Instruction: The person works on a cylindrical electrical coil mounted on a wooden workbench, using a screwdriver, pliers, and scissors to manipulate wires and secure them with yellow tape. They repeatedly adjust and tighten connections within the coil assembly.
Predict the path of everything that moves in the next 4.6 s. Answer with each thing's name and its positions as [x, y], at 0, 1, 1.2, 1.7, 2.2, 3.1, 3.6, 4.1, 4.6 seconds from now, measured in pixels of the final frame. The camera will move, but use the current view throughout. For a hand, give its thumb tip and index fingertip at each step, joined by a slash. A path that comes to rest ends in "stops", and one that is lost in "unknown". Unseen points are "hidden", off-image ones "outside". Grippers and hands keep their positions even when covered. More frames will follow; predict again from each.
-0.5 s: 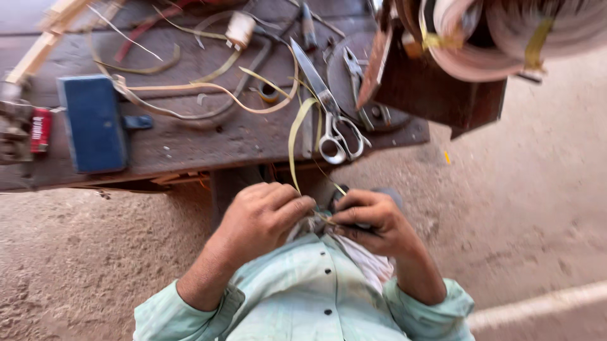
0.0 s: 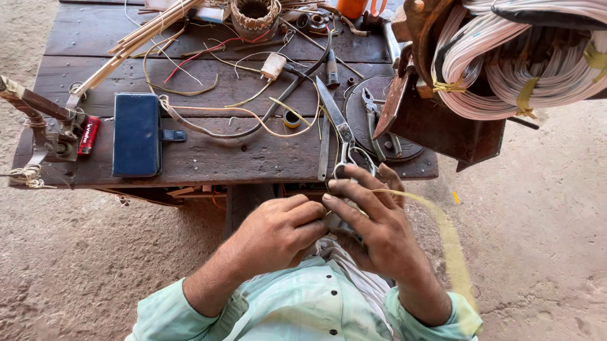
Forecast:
long yellow tape strip: [438, 213] [347, 224] [429, 233] [371, 217] [368, 221] [378, 245] [363, 239] [351, 235] [429, 232]
left hand: [312, 241]/[322, 225] [334, 239]/[334, 228] [348, 227]/[352, 216] [369, 229]/[371, 212] [373, 230]/[373, 218] outside outside/[476, 323] outside/[463, 305] [393, 293]/[405, 268]
right hand: [331, 232]/[331, 199] [344, 231]/[341, 209] [357, 226]/[357, 213] [371, 225]/[377, 211] [367, 224]/[375, 215] [404, 292]/[426, 283] [412, 292]/[434, 284] [395, 281]/[416, 276] [400, 260]/[425, 258]

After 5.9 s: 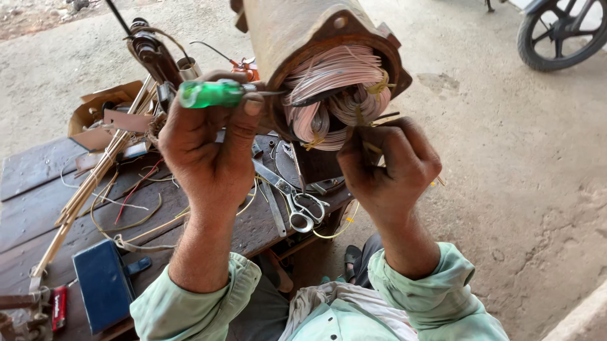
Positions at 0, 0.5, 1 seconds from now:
long yellow tape strip: [374, 149] [428, 171] [433, 173]
green-handled screwdriver: [220, 94] [219, 97] [239, 99]
left hand: [251, 101]/[239, 91] [254, 97]/[232, 97] [269, 98]/[247, 85]
right hand: [348, 132]/[361, 137] [333, 137]/[348, 137] [327, 124]/[335, 107]

